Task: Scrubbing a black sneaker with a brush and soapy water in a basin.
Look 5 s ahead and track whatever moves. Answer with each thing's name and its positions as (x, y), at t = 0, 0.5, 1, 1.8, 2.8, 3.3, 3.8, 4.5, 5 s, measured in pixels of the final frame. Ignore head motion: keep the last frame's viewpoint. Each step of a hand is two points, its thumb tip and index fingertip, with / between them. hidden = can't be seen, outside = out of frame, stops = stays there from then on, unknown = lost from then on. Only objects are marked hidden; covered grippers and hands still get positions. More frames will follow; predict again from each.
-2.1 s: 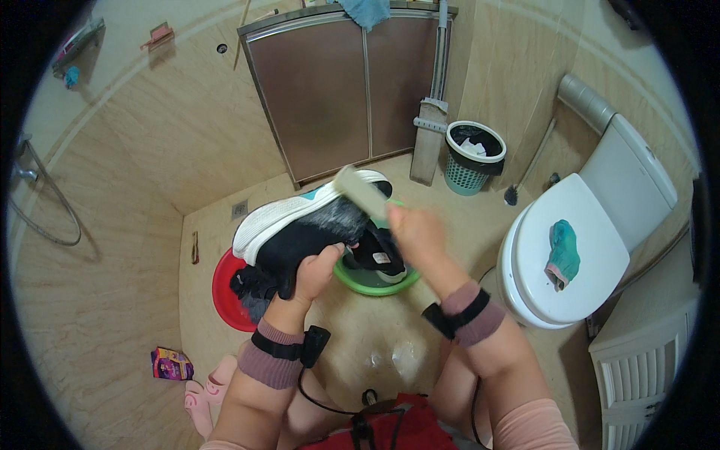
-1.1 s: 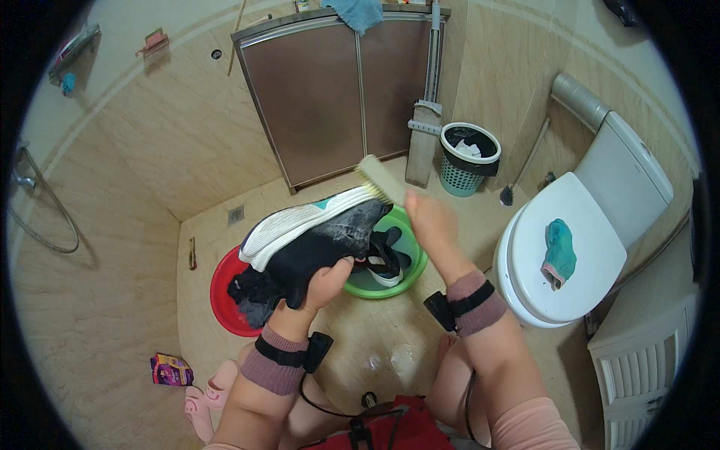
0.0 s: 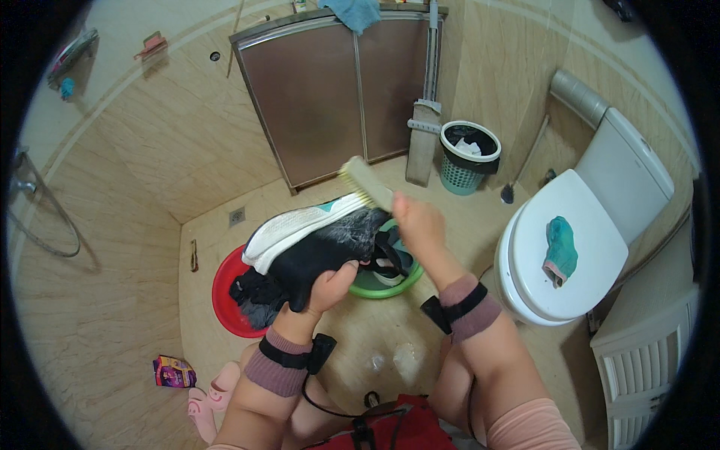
black sneaker with white sole: (315, 241) (320, 239) (311, 233) (297, 244) (310, 234) (304, 240) (306, 234) (306, 236) (304, 228)
cream scrubbing brush: (369, 184) (388, 177) (397, 177) (362, 179) (376, 182) (336, 214) (383, 200) (358, 212) (375, 197)
left hand: (352, 259)/(358, 250) (355, 260)/(359, 250) (337, 255)/(349, 246) (337, 257)/(344, 245) (343, 255)/(354, 248) (337, 256)/(347, 250) (334, 257)/(346, 249) (334, 256)/(345, 250) (331, 253)/(336, 253)
right hand: (395, 196)/(399, 214) (402, 192)/(408, 211) (416, 191)/(412, 212) (393, 194)/(392, 215) (401, 195)/(401, 212) (377, 208)/(383, 218) (407, 196)/(414, 206) (391, 202)/(401, 212) (401, 200)/(409, 209)

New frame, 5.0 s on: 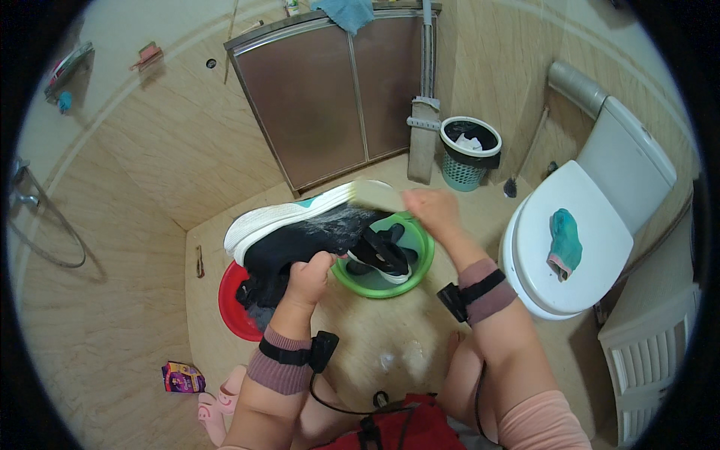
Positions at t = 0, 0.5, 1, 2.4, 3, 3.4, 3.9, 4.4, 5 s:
black sneaker with white sole: (306, 231) (313, 221) (315, 227) (352, 209) (356, 214) stops
cream scrubbing brush: (377, 197) (406, 179) (357, 203) (355, 218) (348, 220) (350, 219) (344, 220) (325, 242) (333, 235)
left hand: (334, 255)/(339, 254) (321, 243)/(332, 242) (313, 236)/(322, 234) (274, 214)/(335, 195) (280, 215)/(340, 204) (277, 219)/(339, 205) (282, 217)/(344, 203) (277, 219)/(342, 205) (276, 220)/(334, 207)
right hand: (403, 198)/(411, 208) (423, 187)/(430, 202) (394, 199)/(398, 211) (359, 243)/(393, 244) (355, 236)/(390, 242) (351, 243)/(385, 246) (350, 242)/(384, 245) (340, 258)/(375, 257) (342, 252)/(376, 251)

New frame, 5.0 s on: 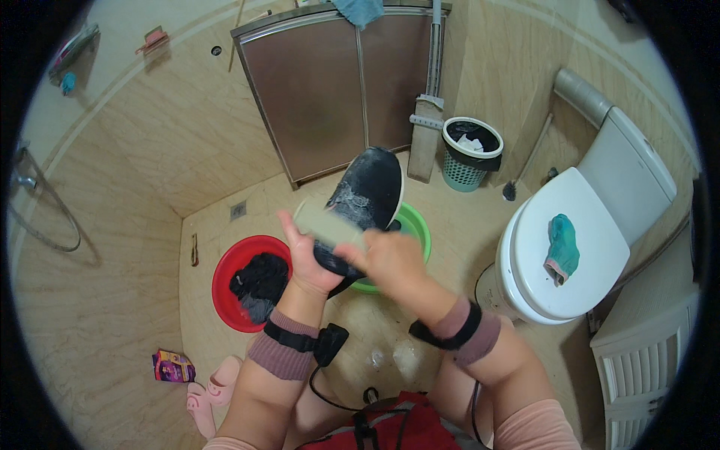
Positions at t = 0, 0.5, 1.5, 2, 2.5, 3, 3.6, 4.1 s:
black sneaker with white sole: (360, 208) (363, 205) (349, 208) (340, 210) (339, 211) (339, 212) (349, 212) (363, 215)
cream scrubbing brush: (332, 227) (337, 219) (316, 247) (351, 204) (346, 218) (319, 252) (328, 236) (354, 199)
left hand: (275, 209)/(334, 198) (276, 209)/(342, 197) (257, 215)/(322, 199) (255, 212)/(325, 197) unknown
right hand: (340, 245)/(374, 246) (347, 240)/(381, 243) (332, 260)/(367, 261) (354, 234)/(385, 239) (348, 248)/(381, 249) (334, 268)/(366, 265) (340, 251)/(374, 253) (354, 229)/(384, 237)

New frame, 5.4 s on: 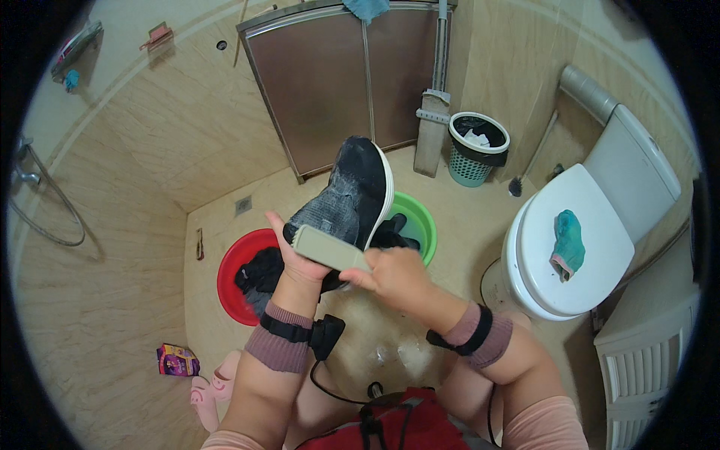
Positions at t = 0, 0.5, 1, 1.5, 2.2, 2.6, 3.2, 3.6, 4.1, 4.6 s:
black sneaker with white sole: (347, 205) (358, 205) (315, 189) (350, 186) (334, 185) (344, 196) (351, 205) (306, 193) (294, 208) (287, 214)
cream scrubbing brush: (330, 250) (331, 248) (352, 245) (365, 203) (358, 219) (368, 201) (375, 212) (397, 203) (385, 244) (372, 261)
left hand: (267, 208)/(332, 192) (301, 197)/(355, 190) (252, 197)/(308, 170) (298, 186)/(346, 170) (322, 185)/(335, 187) (341, 189)/(351, 180) (315, 190)/(342, 180) (272, 198)/(292, 183) (258, 212)/(278, 200) (256, 218)/(276, 205)
right hand: (345, 268)/(381, 266) (343, 272)/(379, 267) (362, 269)/(394, 262) (371, 234)/(400, 242) (367, 250)/(397, 252) (374, 227)/(402, 236) (379, 237)/(406, 242) (400, 221)/(421, 233) (385, 251)/(407, 258) (369, 265)/(385, 271)

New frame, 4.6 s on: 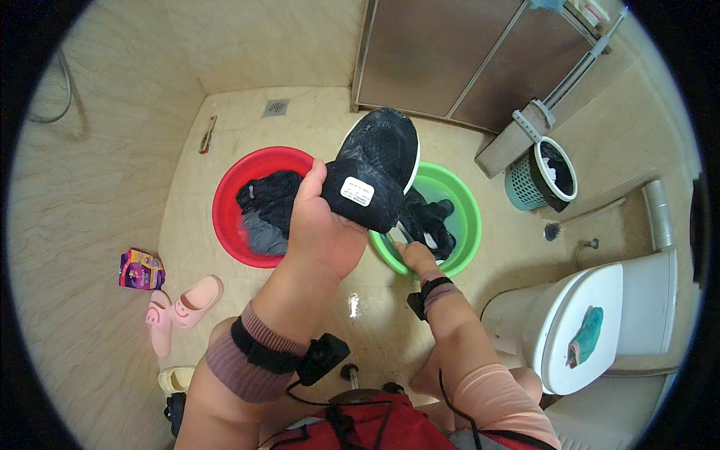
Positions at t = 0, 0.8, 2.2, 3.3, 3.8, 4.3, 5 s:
black sneaker with white sole: (371, 171) (375, 164) (442, 185) (455, 216) (454, 229) (453, 235) (449, 225)
cream scrubbing brush: (399, 234) (426, 211) (443, 220) (499, 187) (469, 208) (512, 194) (501, 194)
left hand: (323, 156)/(359, 151) (314, 151)/(359, 140) (408, 166)/(438, 167) (431, 181)/(469, 202) (416, 175)/(472, 206) (435, 190)/(479, 211) (444, 223)/(464, 227)
right hand: (396, 239)/(407, 249) (431, 224)/(439, 237) (453, 249)/(461, 264) (484, 225)/(501, 239) (472, 236)/(488, 249) (506, 231)/(510, 248) (492, 233)/(500, 249)

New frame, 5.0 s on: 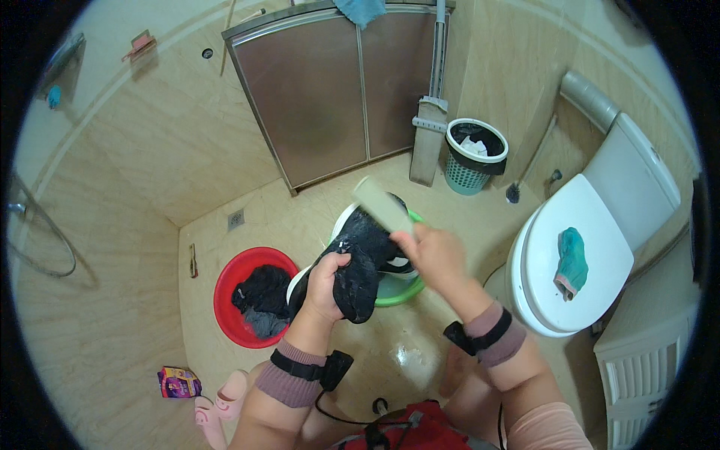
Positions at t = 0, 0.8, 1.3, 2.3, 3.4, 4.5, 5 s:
black sneaker with white sole: (352, 253) (324, 259) (324, 264) (315, 275) (317, 276) (315, 269) (310, 249)
cream scrubbing brush: (382, 207) (357, 233) (399, 188) (380, 197) (326, 238) (348, 207) (376, 195)
left hand: (345, 254)/(367, 248) (353, 263)/(359, 264) (364, 267)/(368, 273) (356, 272)/(356, 256) (358, 275)/(355, 259) (357, 275)/(349, 263) (333, 233)/(337, 226)
right hand: (387, 240)/(413, 247) (378, 248)/(404, 254) (394, 225)/(416, 237) (385, 226)/(402, 243) (354, 251)/(380, 259) (368, 233)/(389, 247) (397, 219)/(408, 247)

